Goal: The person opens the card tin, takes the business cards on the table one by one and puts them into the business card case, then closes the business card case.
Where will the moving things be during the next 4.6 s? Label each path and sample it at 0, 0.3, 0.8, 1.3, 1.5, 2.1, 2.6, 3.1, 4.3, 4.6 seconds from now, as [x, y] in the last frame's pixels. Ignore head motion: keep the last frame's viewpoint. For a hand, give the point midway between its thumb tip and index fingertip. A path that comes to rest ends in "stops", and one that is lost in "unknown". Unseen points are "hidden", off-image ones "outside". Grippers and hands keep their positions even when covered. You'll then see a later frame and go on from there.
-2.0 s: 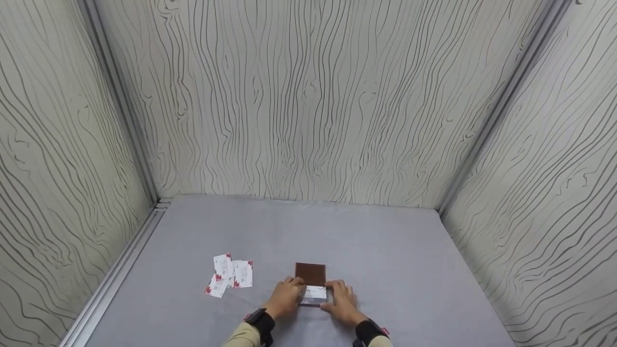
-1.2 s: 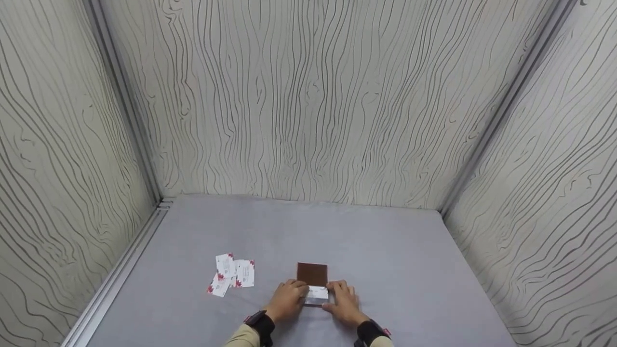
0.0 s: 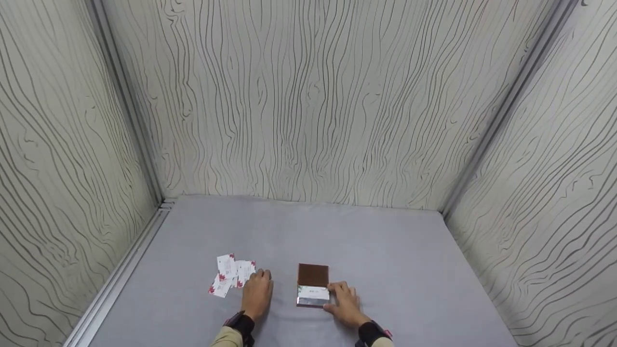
white and red business card: [246, 272] [246, 272] [246, 272] [247, 271] [249, 272] [253, 271] [261, 271] [275, 269] [311, 280] [312, 284]
left hand: [278, 287] [265, 284] [254, 286] [251, 288] [251, 289] [256, 287] [258, 281] [274, 275] [310, 284] [312, 287]

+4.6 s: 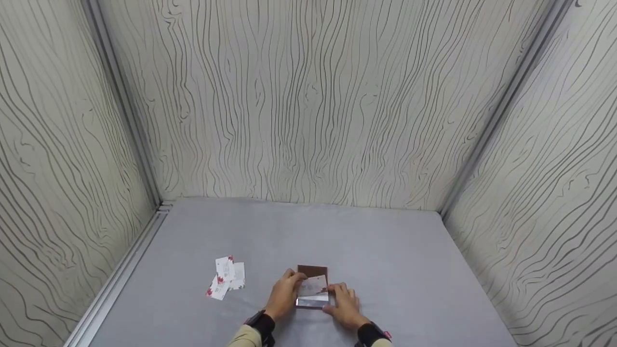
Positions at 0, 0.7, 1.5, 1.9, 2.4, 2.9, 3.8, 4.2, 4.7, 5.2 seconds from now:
left hand: [311, 289] [312, 293] [312, 298] [316, 305] [315, 305] [316, 306] [298, 297] [288, 297] [260, 290] [241, 283]

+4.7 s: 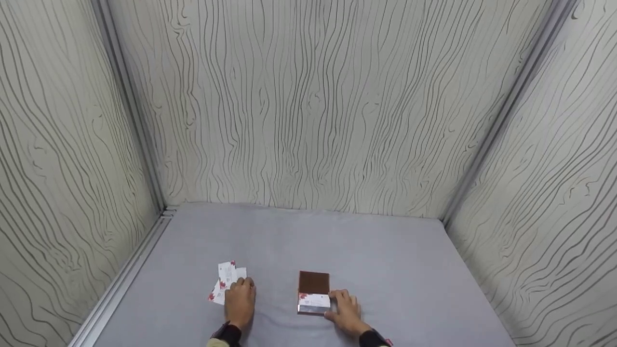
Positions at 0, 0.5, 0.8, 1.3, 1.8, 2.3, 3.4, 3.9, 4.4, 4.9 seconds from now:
white and red business card: [228, 274] [228, 274] [228, 271] [231, 273] [233, 273] [239, 271] [262, 272] [275, 277] [287, 280] [304, 284]
left hand: [262, 295] [243, 288] [245, 292] [241, 293] [239, 289] [239, 286] [261, 281] [274, 284] [285, 285] [300, 289]

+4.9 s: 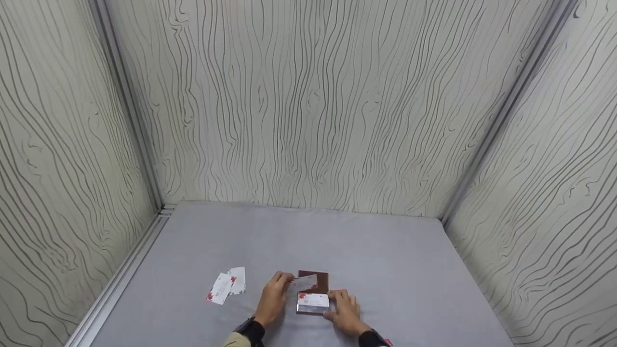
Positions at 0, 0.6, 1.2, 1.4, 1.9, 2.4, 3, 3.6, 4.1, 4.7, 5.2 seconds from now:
white and red business card: [304, 283] [313, 292] [315, 296] stops
left hand: [300, 289] [307, 296] [311, 299] [311, 299] [311, 300] [315, 308] [315, 311] [315, 312] [315, 310] [295, 301] [284, 302]

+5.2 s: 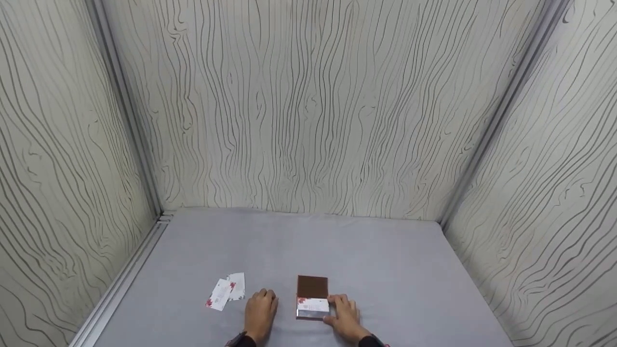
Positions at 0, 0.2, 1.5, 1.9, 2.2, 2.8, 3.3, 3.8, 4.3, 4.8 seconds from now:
white and red business card: [220, 294] [220, 294] [225, 287] [225, 287] [229, 286] [234, 285] [245, 281] [263, 279] [285, 284] [304, 287]
left hand: [283, 307] [270, 302] [232, 303] [233, 302] [233, 299] [234, 294] [247, 292] [264, 289] [285, 289] [302, 294]

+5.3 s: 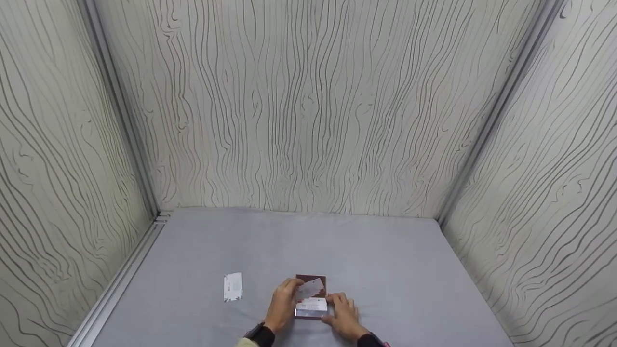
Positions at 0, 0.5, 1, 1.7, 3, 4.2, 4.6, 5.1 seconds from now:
white and red business card: [309, 289] [312, 295] [313, 300] stops
left hand: [306, 295] [312, 298] [312, 302] [309, 306] [302, 302] [246, 302] [241, 301] [241, 300]

